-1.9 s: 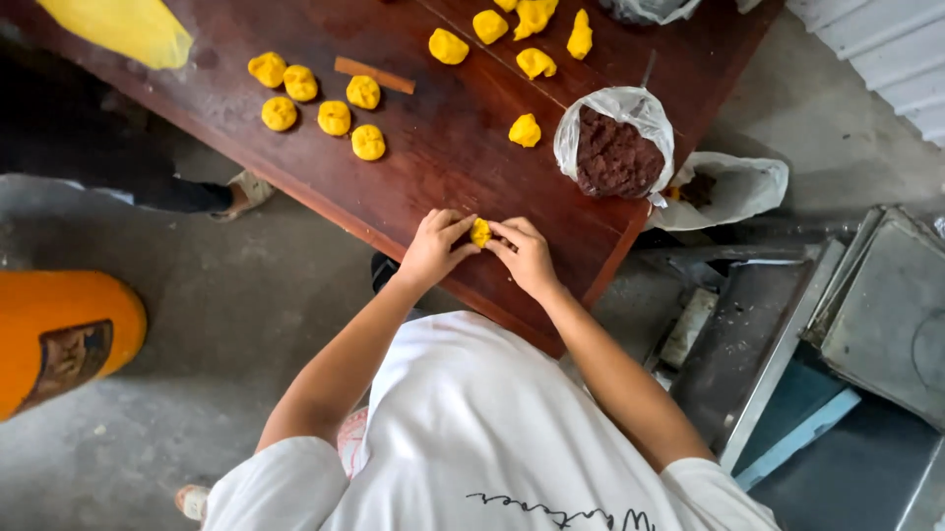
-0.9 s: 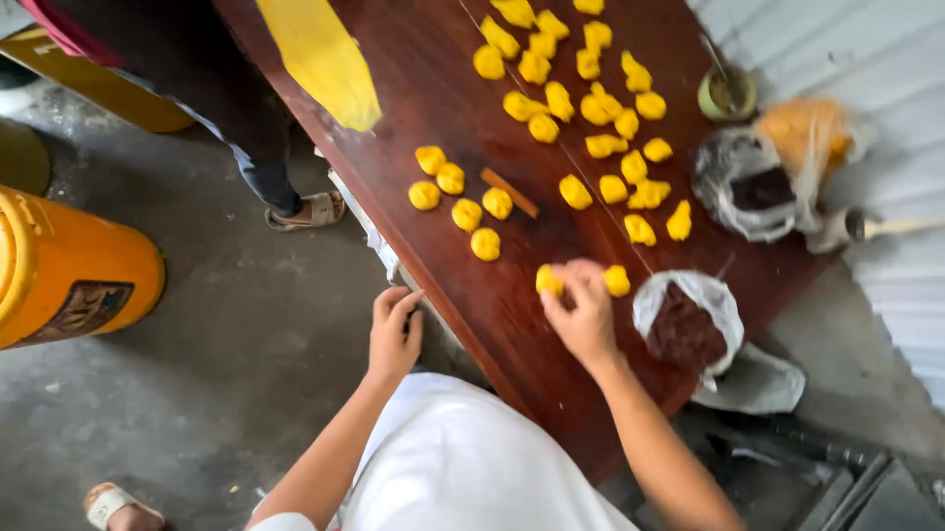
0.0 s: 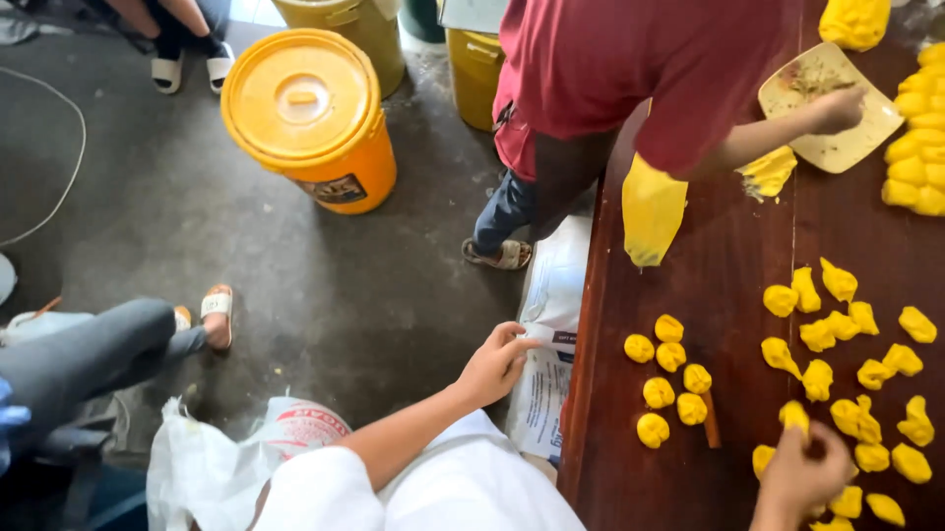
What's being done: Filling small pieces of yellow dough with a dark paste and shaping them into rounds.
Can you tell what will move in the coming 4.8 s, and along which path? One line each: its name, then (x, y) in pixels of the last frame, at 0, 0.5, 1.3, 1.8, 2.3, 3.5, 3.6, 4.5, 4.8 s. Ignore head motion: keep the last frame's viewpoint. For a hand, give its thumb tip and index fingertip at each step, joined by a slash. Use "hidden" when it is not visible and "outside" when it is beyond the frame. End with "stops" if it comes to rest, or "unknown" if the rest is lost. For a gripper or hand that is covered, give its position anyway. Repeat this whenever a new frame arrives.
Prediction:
yellow dough piece: (794, 419) (664, 487) (641, 506) (626, 518) (617, 487) outside outside outside outside
left hand: (522, 360)/(539, 346) outside/(681, 524) outside outside (616, 489)/(641, 474) outside outside outside outside
right hand: (793, 443)/(803, 444) outside outside outside outside outside outside outside outside

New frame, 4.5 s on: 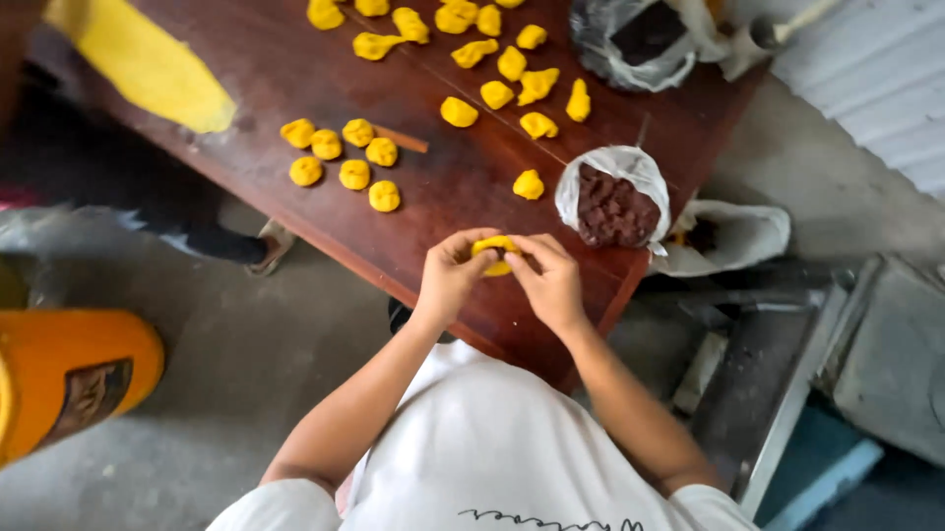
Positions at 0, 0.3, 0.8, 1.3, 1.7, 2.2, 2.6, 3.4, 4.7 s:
yellow dough piece: (495, 255) (501, 248) (501, 273) (498, 272) (513, 277) (464, 189) (428, 123) stops
yellow dough piece: (459, 111) (459, 111) (459, 111) (459, 111) (459, 111) (459, 111) (488, 108) hidden (476, 263)
left hand: (497, 254)/(502, 234) (484, 263)/(494, 217) (487, 275)/(503, 252) (491, 284)/(492, 268) (504, 289)/(508, 264) (471, 187)/(474, 181) (486, 109)/(487, 89) (537, 238)/(540, 199) (485, 261)/(478, 249)
right hand: (512, 260)/(511, 238) (497, 271)/(508, 230) (503, 283)/(512, 254) (506, 281)/(510, 274) (540, 284)/(540, 268) (577, 311)/(577, 301) (576, 312)/(577, 303) (633, 318)/(631, 308) (608, 233)/(611, 229)

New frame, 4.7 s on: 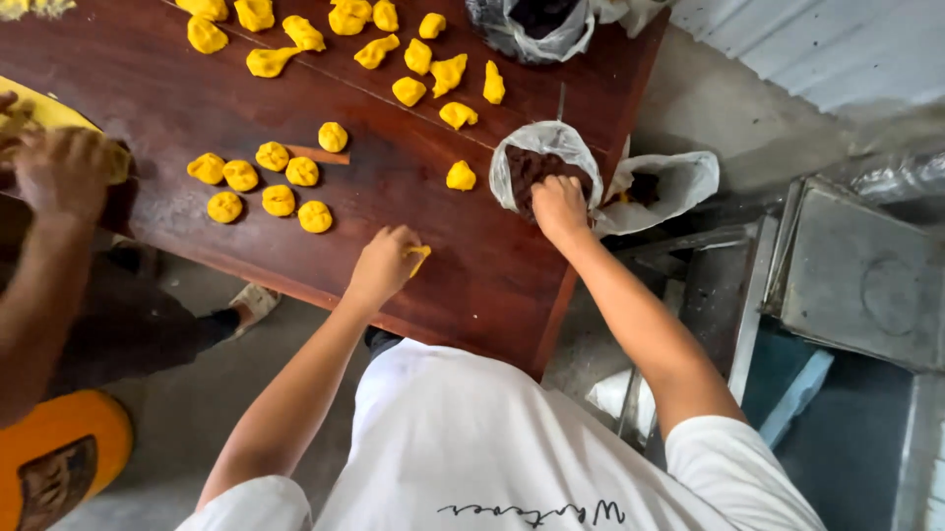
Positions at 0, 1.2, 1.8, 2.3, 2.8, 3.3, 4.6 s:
yellow dough piece: (418, 258) (462, 247) (460, 272) (446, 269) (452, 288) hidden (266, 150)
yellow dough piece: (269, 60) (269, 60) (269, 60) (269, 60) (269, 60) (269, 60) (385, 262)
left hand: (422, 253)/(412, 243) (460, 273)/(464, 227) (452, 279)/(457, 263) (442, 281)/(447, 267) (457, 279)/(451, 248) (412, 253)/(409, 252) (378, 261)/(386, 236)
right hand: (536, 198)/(538, 194) (476, 262)/(479, 238) (469, 285)/(465, 260) (456, 279)/(457, 269) (473, 274)/(473, 264) (496, 268)/(487, 255) (506, 281)/(502, 272)

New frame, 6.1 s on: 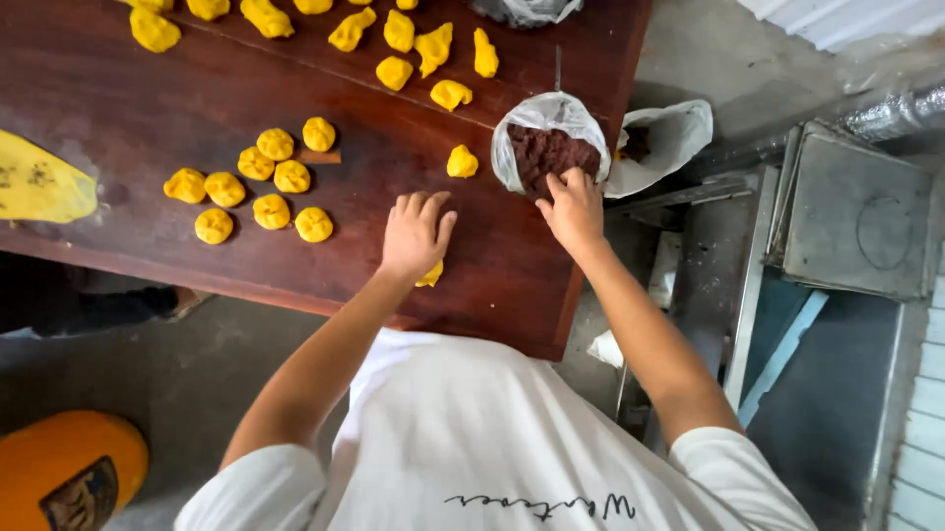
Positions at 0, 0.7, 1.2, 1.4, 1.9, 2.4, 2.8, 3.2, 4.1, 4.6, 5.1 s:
yellow dough piece: (430, 273) (419, 269) (493, 232) (467, 237) (454, 231) (473, 249) (458, 264) (453, 265) (437, 261) (439, 265) (227, 127)
left hand: (456, 224)/(447, 195) (418, 263)/(418, 248) (484, 233)/(485, 215) (466, 237)/(464, 219) (440, 227)/(446, 214) (471, 252)/(468, 232) (453, 288)/(441, 250) (443, 272)/(442, 256) (438, 270)/(435, 258) (426, 267)/(425, 261) (184, 54)/(155, 49)
right hand: (541, 201)/(550, 174) (547, 190)/(544, 185) (500, 240)/(497, 228) (521, 217)/(517, 207) (534, 200)/(537, 193) (484, 257)/(479, 233) (468, 273)/(462, 250) (451, 277)/(451, 261) (447, 265)/(441, 254) (479, 252)/(472, 238) (486, 247)/(482, 238)

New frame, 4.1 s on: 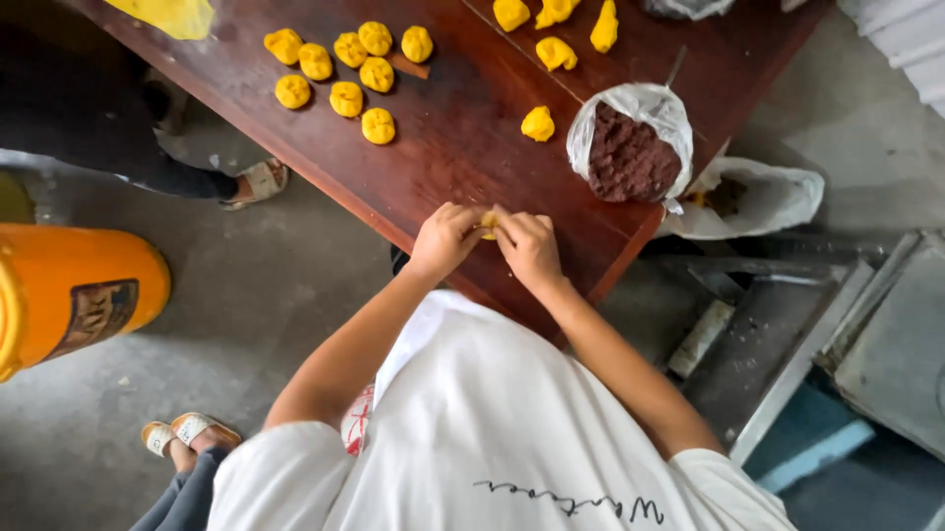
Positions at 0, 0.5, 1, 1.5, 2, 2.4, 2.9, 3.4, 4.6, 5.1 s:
yellow dough piece: (487, 223) (488, 226) (345, 18) stops
yellow dough piece: outside outside outside outside (487, 201) (499, 216) (501, 225) (504, 234) (530, 230) (520, 211)
yellow dough piece: hidden hidden outside outside (562, 232) (590, 239) stops
left hand: (486, 228)/(488, 216) (476, 220)/(478, 214) outside outside (486, 221)/(500, 184) (498, 229)/(509, 200) (554, 210)/(562, 160) (538, 183)/(545, 151) (530, 225)/(533, 209) (508, 209)/(521, 194)
right hand: (497, 227)/(495, 214) (532, 226)/(531, 210) (541, 225)/(541, 215) (539, 211)/(541, 200) (556, 229)/(578, 204) (614, 280)/(640, 260) (658, 269)/(672, 256) (671, 199)/(695, 201) (619, 221)/(620, 217) (572, 220)/(576, 211)

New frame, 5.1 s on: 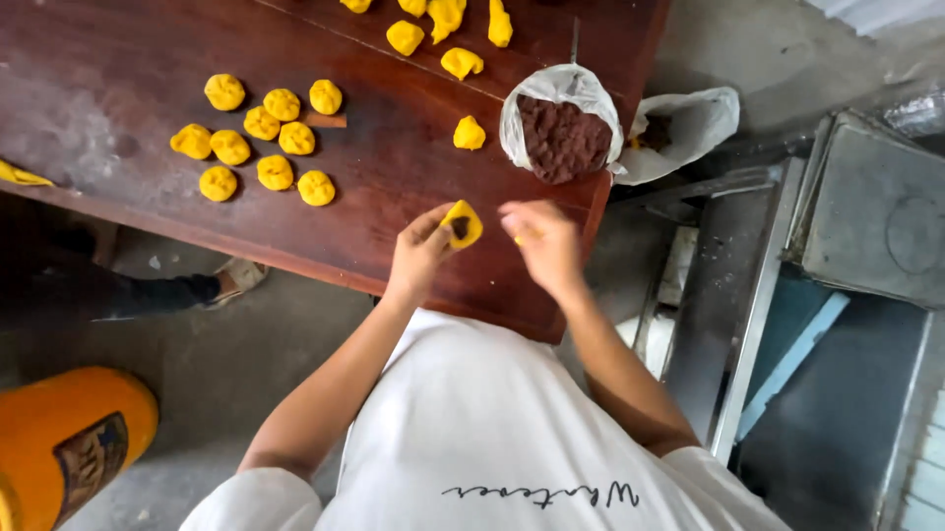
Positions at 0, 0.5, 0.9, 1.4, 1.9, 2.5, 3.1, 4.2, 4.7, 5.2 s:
yellow dough piece: (461, 224) (477, 235) (473, 249) (451, 250) (451, 246) (419, 190) (358, 150) stops
yellow dough piece: (536, 227) (536, 227) (536, 227) (536, 227) (536, 227) (536, 227) (478, 233) (448, 248) (448, 248) (457, 244)
left hand: (449, 227)/(457, 209) (476, 237)/(475, 211) (475, 267)/(470, 236) (446, 273)/(439, 226) (445, 258)/(444, 248) (417, 204)/(422, 193) (421, 213)/(416, 189) (517, 206)/(508, 160) (453, 192)/(444, 165) (460, 237)/(454, 217)
right hand: (511, 218)/(512, 209) (484, 268)/(485, 224) (490, 257)/(486, 237) (459, 262)/(457, 239) (458, 255)/(453, 248) (552, 220)/(550, 208) (478, 244)/(486, 221) (609, 256)/(608, 245) (600, 160)/(629, 136) (607, 159)/(627, 139)

